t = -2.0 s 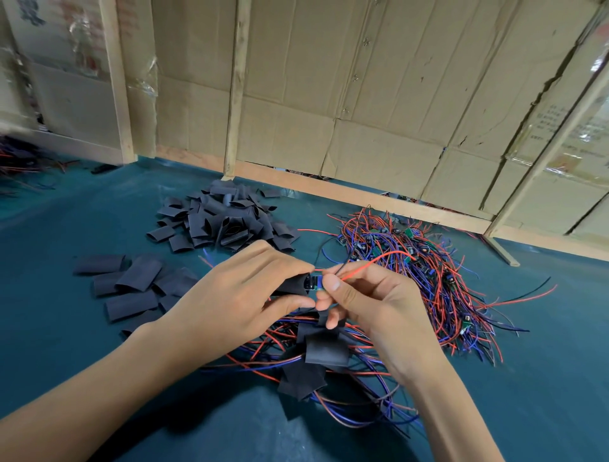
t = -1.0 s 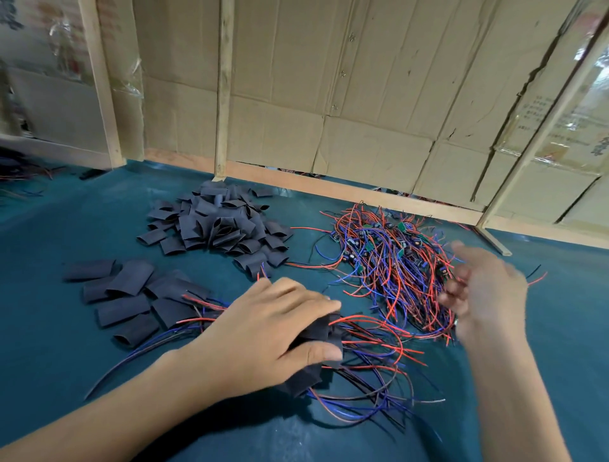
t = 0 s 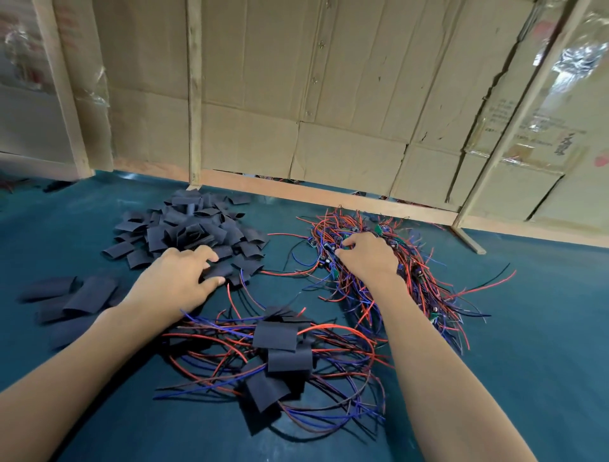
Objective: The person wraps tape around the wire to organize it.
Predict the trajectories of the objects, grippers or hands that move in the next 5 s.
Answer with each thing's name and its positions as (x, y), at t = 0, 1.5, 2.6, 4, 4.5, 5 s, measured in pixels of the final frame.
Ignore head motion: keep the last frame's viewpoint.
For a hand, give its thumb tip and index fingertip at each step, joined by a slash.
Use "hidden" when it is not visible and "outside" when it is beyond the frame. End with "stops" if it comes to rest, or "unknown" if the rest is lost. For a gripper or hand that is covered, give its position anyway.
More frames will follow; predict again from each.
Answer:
black heat-shrink sleeve: (218, 271) (233, 235) (257, 302) (247, 270) (256, 283) (263, 287)
small circuit board with colored wires: (344, 248) (358, 221) (335, 245) (389, 267) (403, 274) (409, 307)
left hand: (223, 274)/(214, 253) (240, 251)/(239, 215) (301, 313)/(292, 324) (284, 274)/(292, 281) (291, 297)/(282, 268) (290, 296)/(268, 279)
right hand: (338, 252)/(342, 245) (364, 219)/(356, 213) (345, 246)/(335, 228) (310, 268)/(301, 267) (303, 267)/(298, 281) (296, 273)/(297, 288)

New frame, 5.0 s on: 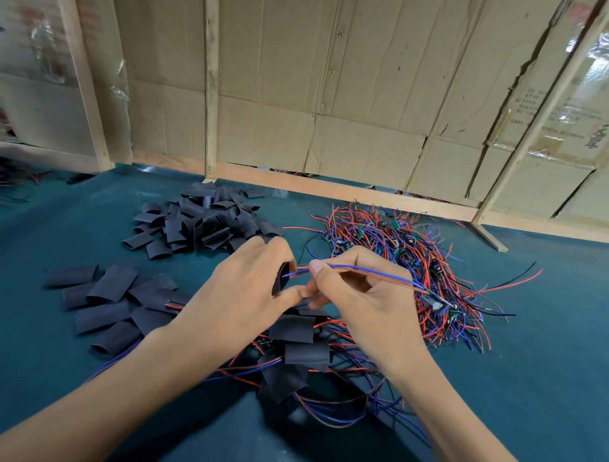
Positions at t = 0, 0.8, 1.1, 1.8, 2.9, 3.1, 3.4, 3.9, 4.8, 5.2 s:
black heat-shrink sleeve: (281, 278) (302, 256) (303, 258) (295, 255) (282, 246) (264, 240) (277, 242) (295, 283) (286, 279) (292, 289)
small circuit board with colored wires: (434, 302) (429, 277) (421, 272) (459, 284) (399, 256) (377, 236) (370, 242) (317, 265) (305, 275) (303, 285)
left hand: (308, 288)/(286, 271) (305, 260)/(301, 237) (302, 263)/(302, 248) (295, 260)/(294, 248) (281, 250)/(279, 244) (267, 242)/(264, 237) (278, 244)/(277, 231) (298, 285)/(295, 270) (289, 289)/(296, 269) (292, 292)/(294, 278)
right hand: (316, 265)/(316, 280) (329, 260)/(320, 265) (332, 259)/(320, 260) (342, 250)/(341, 251) (351, 248)/(335, 234) (380, 235)/(361, 224) (372, 231)/(362, 236) (326, 269)/(317, 268) (315, 277)/(307, 271) (302, 292)/(302, 282)

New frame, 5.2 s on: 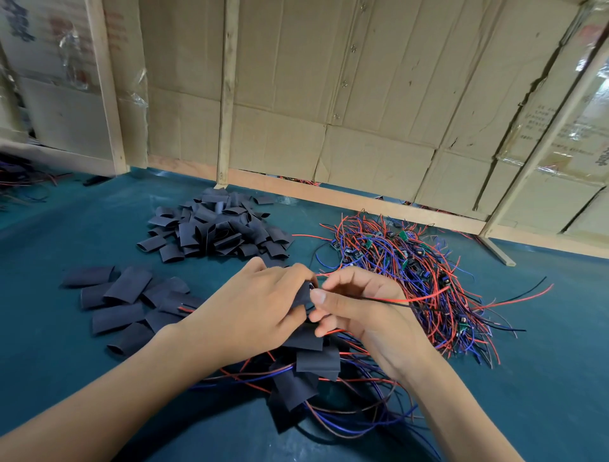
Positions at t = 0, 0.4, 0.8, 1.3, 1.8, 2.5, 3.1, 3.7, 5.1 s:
black heat-shrink sleeve: (303, 296) (305, 297) (321, 319) stops
small circuit board with colored wires: (315, 293) (317, 293) (343, 315) (337, 323) stops
black heat-shrink sleeve: hidden hidden hidden hidden hidden (208, 256) (207, 257) (261, 246) hidden
small circuit board with colored wires: hidden hidden hidden hidden (350, 251) (405, 190) (375, 301) (392, 273) (362, 279)
left hand: (304, 300)/(306, 286) (303, 302)/(308, 283) (327, 323)/(331, 300) (216, 244)/(208, 223) (215, 253)/(215, 222) (217, 257)/(210, 236) (211, 251)/(198, 251) (267, 243)/(290, 235) (335, 283)/(330, 264)
right hand: (315, 300)/(316, 291) (318, 295)/(313, 294) (434, 241)/(416, 289) (396, 239)/(390, 250) (346, 251)/(352, 255) (408, 189)/(390, 185) (359, 298)/(386, 314) (393, 272)/(388, 265) (350, 288)/(354, 251)

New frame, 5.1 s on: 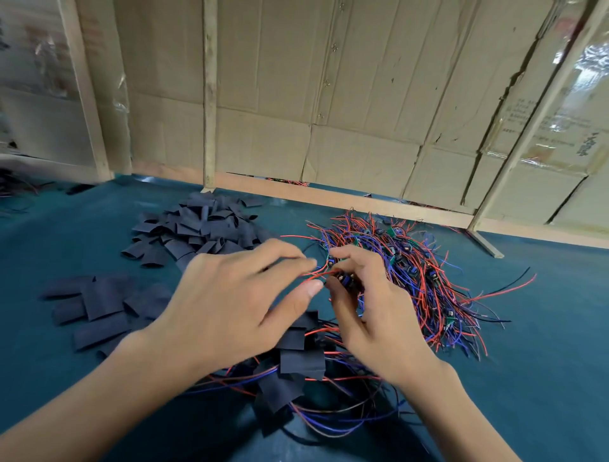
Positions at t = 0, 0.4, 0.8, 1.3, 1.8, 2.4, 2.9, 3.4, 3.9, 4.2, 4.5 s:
black heat-shrink sleeve: hidden hidden hidden hidden (280, 287) (293, 293) (311, 282) (322, 296) (327, 285) (329, 282) (332, 276)
small circuit board with colored wires: (343, 277) (353, 277) (340, 284) (329, 284) (336, 277) (318, 288) (344, 291) (353, 303) (351, 297) (345, 292) (349, 290)
left hand: (314, 283)/(311, 263) (283, 284)/(292, 281) (285, 277)/(292, 289) (302, 276)/(318, 275) (288, 308)/(314, 239) (297, 307)/(319, 246) (314, 298)/(297, 200) (315, 290)/(315, 268) (278, 269)/(288, 266) (275, 253)/(282, 247) (274, 249)/(285, 247)
right hand: (332, 287)/(335, 250) (346, 282)/(335, 253) (323, 295)/(332, 277) (333, 288)/(314, 278) (341, 270)/(336, 286) (318, 284)/(311, 288) (325, 283)/(320, 242) (310, 316)/(312, 256) (318, 298)/(324, 265) (317, 297)/(325, 274) (322, 294)/(328, 276)

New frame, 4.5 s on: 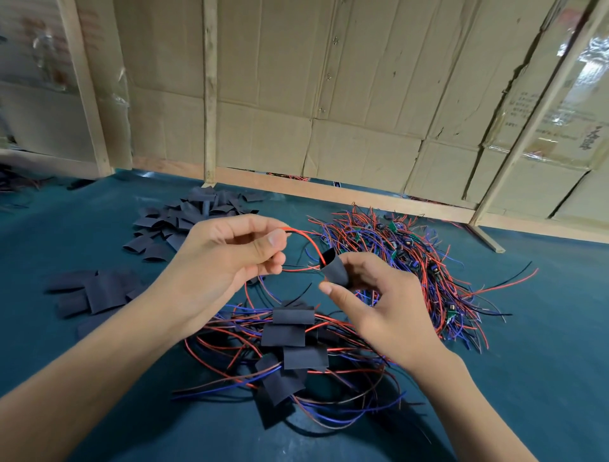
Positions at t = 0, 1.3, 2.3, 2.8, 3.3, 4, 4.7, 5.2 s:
black heat-shrink sleeve: (335, 270) (306, 267) (300, 270) (300, 269) (307, 291) (291, 345) (285, 347) (285, 347)
small circuit board with colored wires: (352, 283) (336, 277) (331, 274) (328, 271) (334, 293) (319, 341) (311, 338) (311, 338)
small circuit board with colored wires: hidden hidden hidden hidden hidden hidden (374, 244) (388, 227)
left hand: (277, 242)/(288, 240) (307, 272)/(321, 251) (306, 284)/(312, 254) (318, 272)/(321, 254) (314, 308)/(325, 271) (288, 292)/(299, 243) (281, 252)/(288, 224) (211, 259)/(203, 246)
right hand: (325, 287)/(331, 269) (339, 294)/(323, 272) (337, 278)/(329, 277) (339, 282)/(322, 270) (338, 302)/(331, 294) (324, 344)/(326, 338) (366, 241)/(362, 239) (388, 227)/(390, 234)

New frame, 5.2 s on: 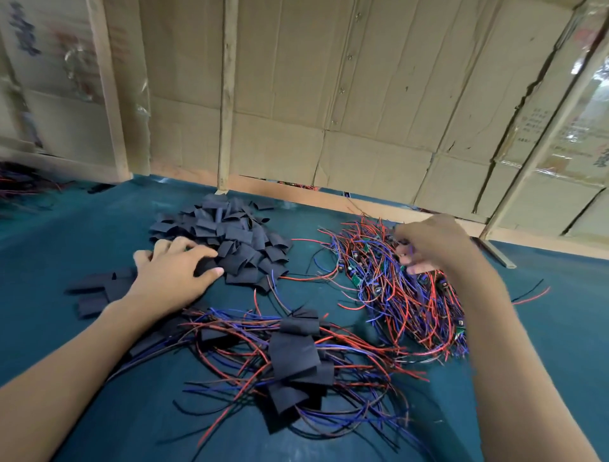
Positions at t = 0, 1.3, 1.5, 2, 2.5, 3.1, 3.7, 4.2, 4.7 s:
black heat-shrink sleeve: (207, 266) hidden hidden (240, 283) (234, 264) (241, 269) (234, 271) (241, 276) (241, 276)
small circuit board with colored wires: (398, 240) (321, 276) (321, 293) (322, 292) (333, 282) (337, 277) (336, 278) (331, 280) (324, 285)
left hand: (223, 265)/(216, 252) (275, 285)/(285, 285) (275, 294)/(284, 295) (270, 287)/(268, 291) (239, 255)/(252, 239) (252, 280)/(249, 226) (235, 285)/(254, 252) (243, 284)/(261, 242) (247, 286)/(260, 238)
right hand: (397, 240)/(400, 247) (320, 272)/(324, 287) (321, 293)/(322, 303) (322, 290)/(323, 306) (332, 282)/(333, 304) (339, 279)/(337, 296) (339, 277)/(334, 295) (335, 280)/(331, 292) (327, 286)/(324, 300)

